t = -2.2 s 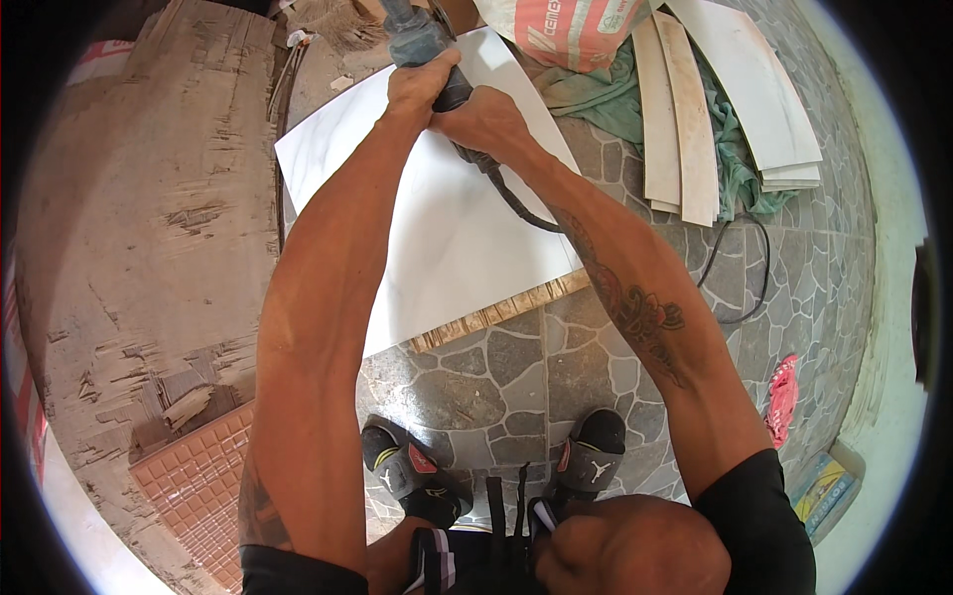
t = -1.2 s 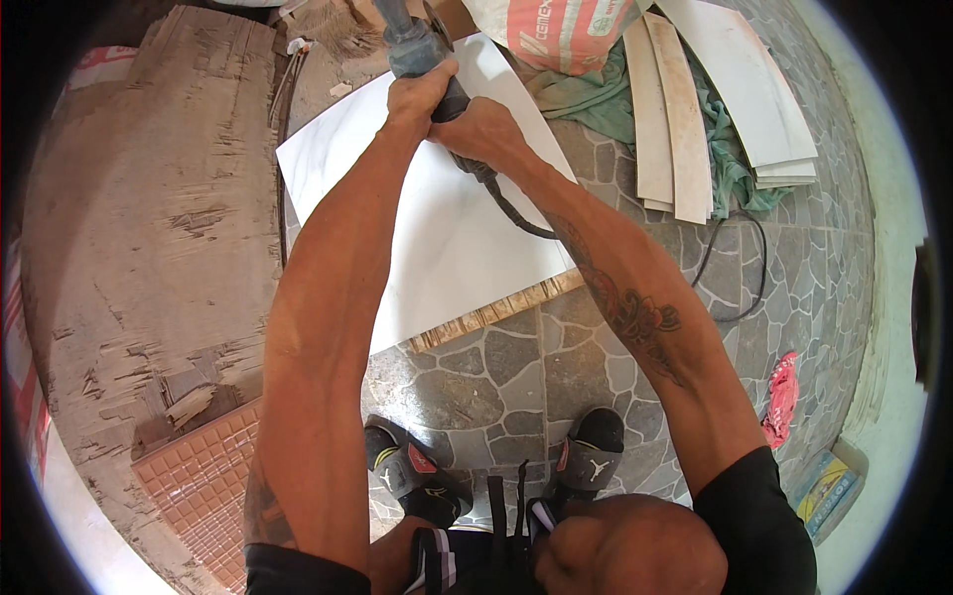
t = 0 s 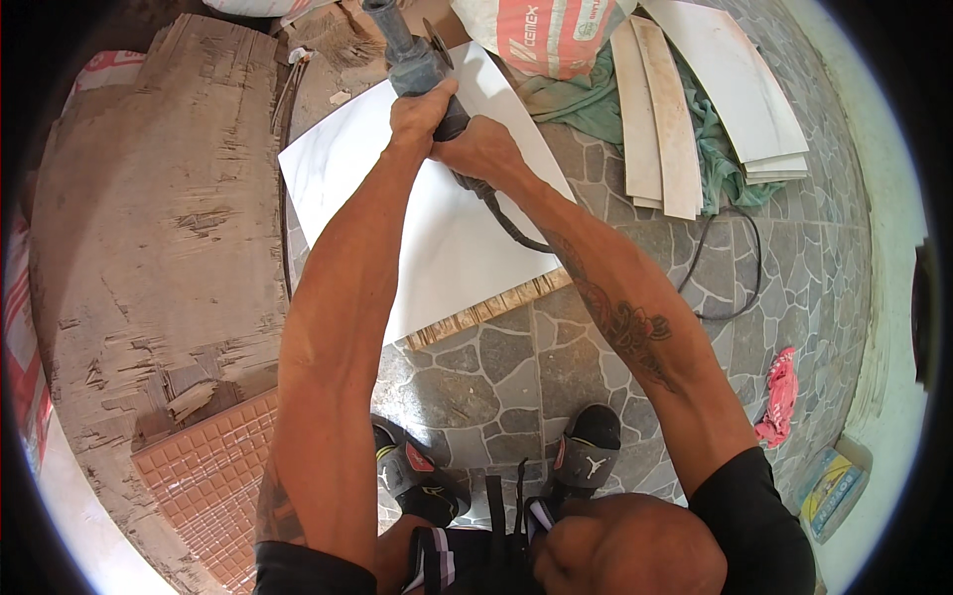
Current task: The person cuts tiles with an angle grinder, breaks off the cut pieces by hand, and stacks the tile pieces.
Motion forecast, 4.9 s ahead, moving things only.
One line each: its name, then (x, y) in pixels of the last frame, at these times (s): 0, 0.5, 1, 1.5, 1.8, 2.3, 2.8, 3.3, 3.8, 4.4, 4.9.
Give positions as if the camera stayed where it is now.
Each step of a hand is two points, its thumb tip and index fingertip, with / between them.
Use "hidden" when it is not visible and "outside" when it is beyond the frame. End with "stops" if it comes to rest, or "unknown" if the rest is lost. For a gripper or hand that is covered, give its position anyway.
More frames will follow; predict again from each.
gray corded angle grinder: (421, 77) (422, 81) (426, 87) (429, 92) (429, 96) (434, 100) (436, 107) (438, 112) (442, 120) (446, 126) (449, 133)
left hand: (452, 85)/(432, 103) (453, 91)/(433, 108) (455, 96)/(433, 114) (456, 101)/(437, 118) (457, 105)/(438, 121) (460, 110)/(439, 127) (466, 116)/(446, 133) (470, 121)/(447, 142) (473, 131)/(448, 146) (481, 138)/(451, 153) (483, 144)/(456, 160)
right hand: (418, 154)/(457, 155) (420, 159)/(458, 160) (424, 166)/(462, 166) (424, 172)/(465, 171) (426, 175)/(466, 174) (428, 182)/(470, 181) (433, 190)/(475, 187) (437, 197)/(479, 193) (439, 205)/(482, 201) (444, 213)/(486, 208) (449, 222)/(490, 216)

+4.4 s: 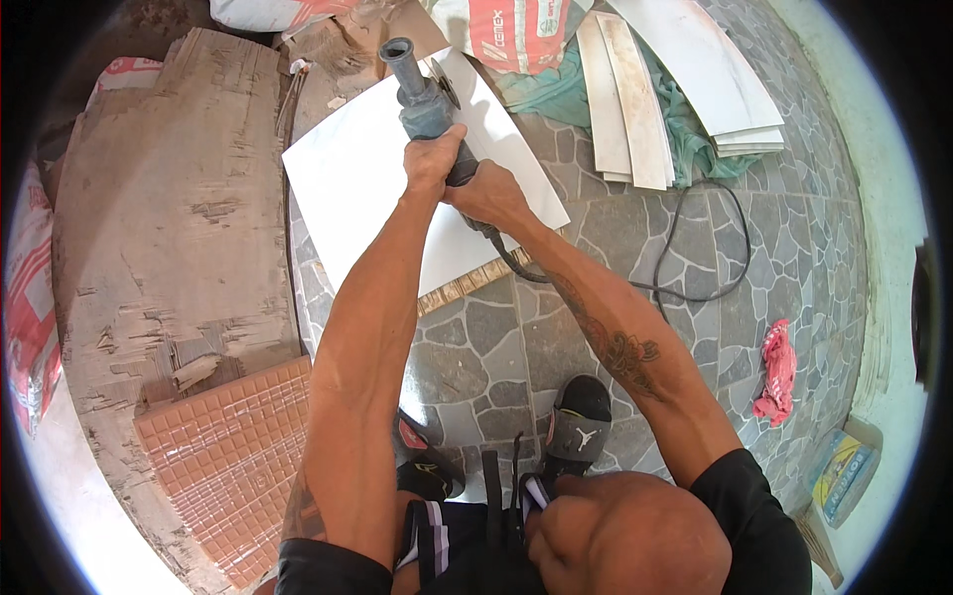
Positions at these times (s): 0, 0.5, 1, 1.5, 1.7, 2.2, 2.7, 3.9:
gray corded angle grinder: (430, 122) (433, 128) (437, 134) (437, 137) (440, 140) (442, 146) (446, 151) (453, 164)
left hand: (462, 131)/(437, 148) (464, 137)/(443, 154) (468, 143)/(446, 160) (469, 147)/(448, 163) (472, 148)/(451, 165) (476, 154)/(453, 172) (482, 161)/(459, 179) (489, 175)/(464, 191)
right hand: (429, 197)/(470, 194) (434, 205)/(473, 201) (438, 210)/(479, 205) (440, 216)/(482, 208) (443, 217)/(485, 210) (447, 224)/(488, 216) (453, 230)/(496, 220) (461, 246)/(501, 235)

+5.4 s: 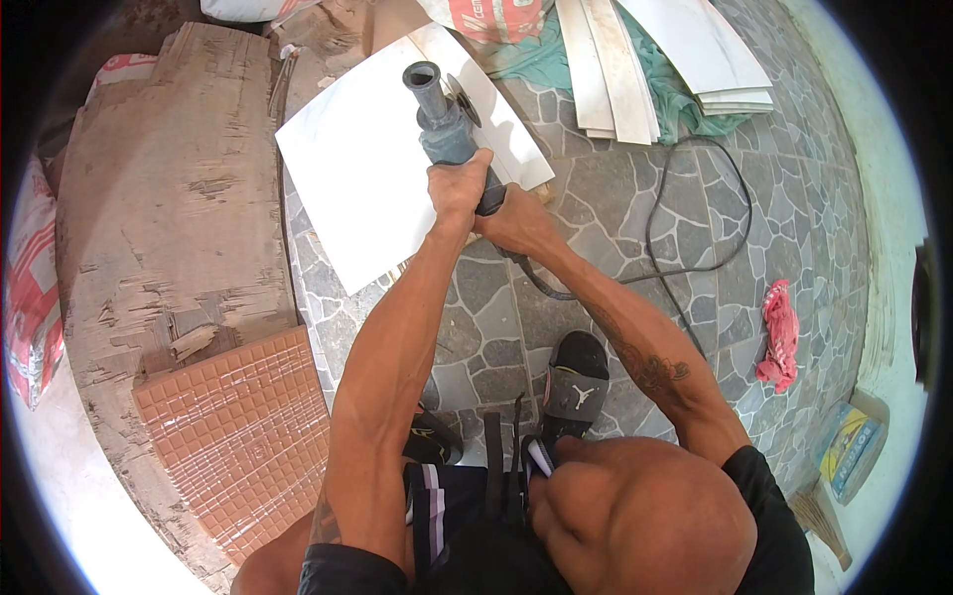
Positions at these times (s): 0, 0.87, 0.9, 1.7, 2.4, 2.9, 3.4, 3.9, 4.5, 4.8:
gray corded angle grinder: (450, 146) (459, 160) (460, 160) (466, 171) (469, 183) (478, 192) (483, 203) (489, 212) (499, 226) (505, 235)
left hand: (487, 155)/(451, 174) (495, 169)/(456, 185) (495, 169)/(456, 186) (499, 181)/(466, 195) (498, 192)/(480, 206) (510, 199)/(477, 213) (520, 207)/(484, 221) (518, 217)/(501, 222) (526, 230)/(511, 237) (540, 239)/(507, 241)
right hand: (464, 221)/(500, 216) (472, 234)/(505, 232) (473, 234)/(504, 231) (477, 247)/(507, 228) (486, 257)/(518, 250) (495, 268)/(524, 261) (499, 279)/(530, 267) (504, 289)/(532, 273) (513, 304)/(540, 274) (521, 309)/(546, 273)

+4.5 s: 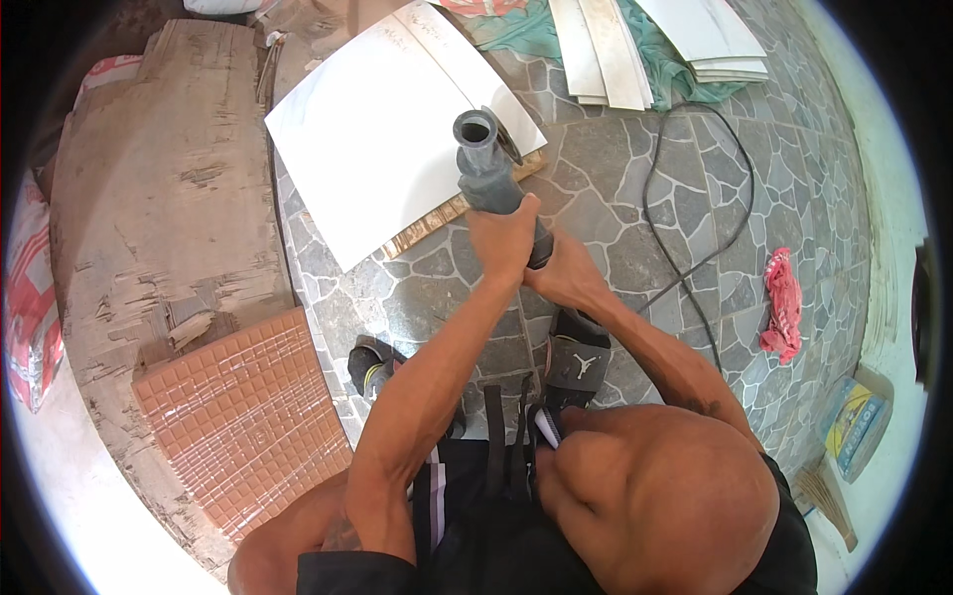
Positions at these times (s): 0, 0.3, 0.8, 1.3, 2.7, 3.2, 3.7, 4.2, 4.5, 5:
gray corded angle grinder: (494, 195) (501, 204) (521, 231) (409, 90) (372, 26) (373, 26) (373, 29) (376, 33) (378, 36) (385, 41)
left hand: (522, 199)/(507, 207) (537, 206)/(504, 210) (554, 228)/(519, 231) (446, 91)/(432, 112) (399, 25)/(385, 45) (399, 24)/(388, 43) (401, 28)/(390, 47) (406, 31)/(396, 50) (407, 34)/(394, 56) (412, 41)/(401, 61)
right hand: (511, 272)/(538, 242) (519, 277)/(543, 241) (541, 300)/(569, 280) (434, 161)/(474, 144) (378, 80)/(412, 81) (380, 79)/(410, 80) (376, 81)/(415, 82) (380, 85)/(417, 88) (382, 88)/(415, 90) (388, 95)/(422, 97)

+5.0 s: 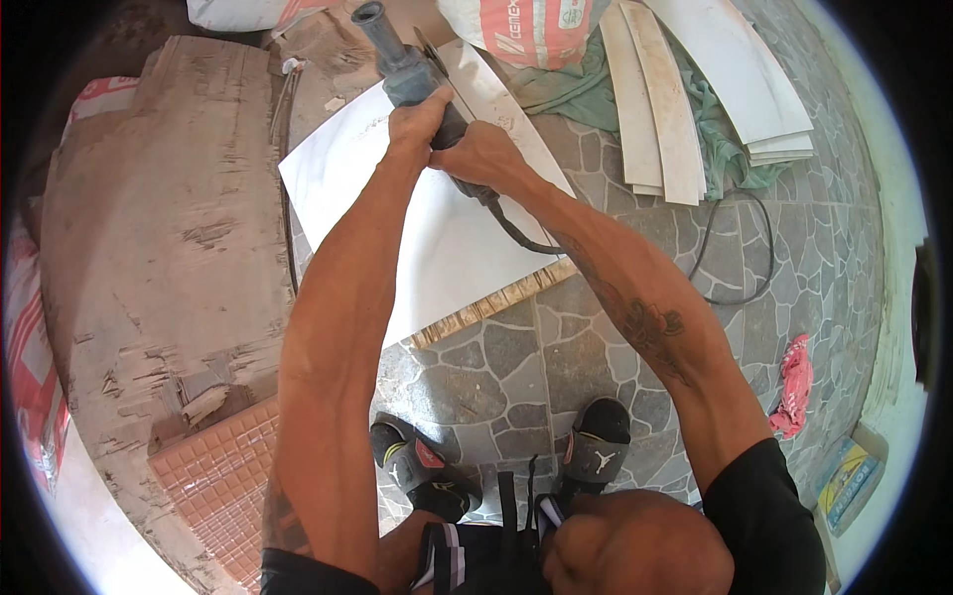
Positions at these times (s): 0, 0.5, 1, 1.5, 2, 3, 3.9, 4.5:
gray corded angle grinder: (417, 88) (423, 97) (426, 107) (435, 113) (440, 125) (454, 148) (466, 170) (477, 190)
left hand: (448, 91)/(433, 109) (455, 101)/(437, 119) (463, 111)/(444, 127) (468, 123)/(449, 137) (473, 134)/(452, 148) (485, 156)/(464, 172) (505, 183)/(477, 197) (513, 201)/(488, 214)
right hand: (421, 162)/(457, 163) (429, 174)/(466, 174) (435, 189)/(470, 186) (441, 199)/(476, 194) (447, 215)/(483, 209) (463, 239)/(497, 229) unknown

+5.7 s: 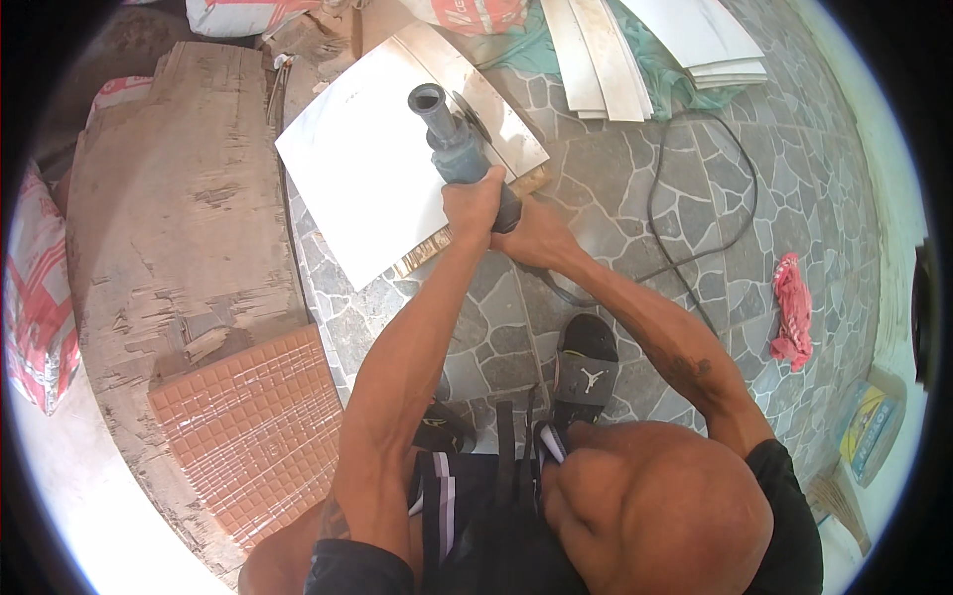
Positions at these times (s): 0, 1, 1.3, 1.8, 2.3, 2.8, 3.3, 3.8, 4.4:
gray corded angle grinder: (463, 165) (480, 190) (485, 196) (490, 203) (491, 208) (490, 212) (494, 176) (570, 197) (643, 228)
left hand: (492, 172)/(474, 187) (516, 193)/(482, 210) (520, 200)/(487, 212) (525, 206)/(493, 217) (520, 212)/(503, 218) (519, 214)/(503, 221) (519, 181)/(504, 182) (594, 204)/(577, 201) (494, 316)/(476, 306)
right hand: (482, 239)/(515, 216) (503, 265)/(533, 248) (508, 272)/(539, 254) (511, 279)/(533, 260) (515, 283)/(536, 258) (517, 291)/(544, 264) (509, 268)/(522, 238) (572, 278)/(591, 251) (636, 286)/(664, 262)

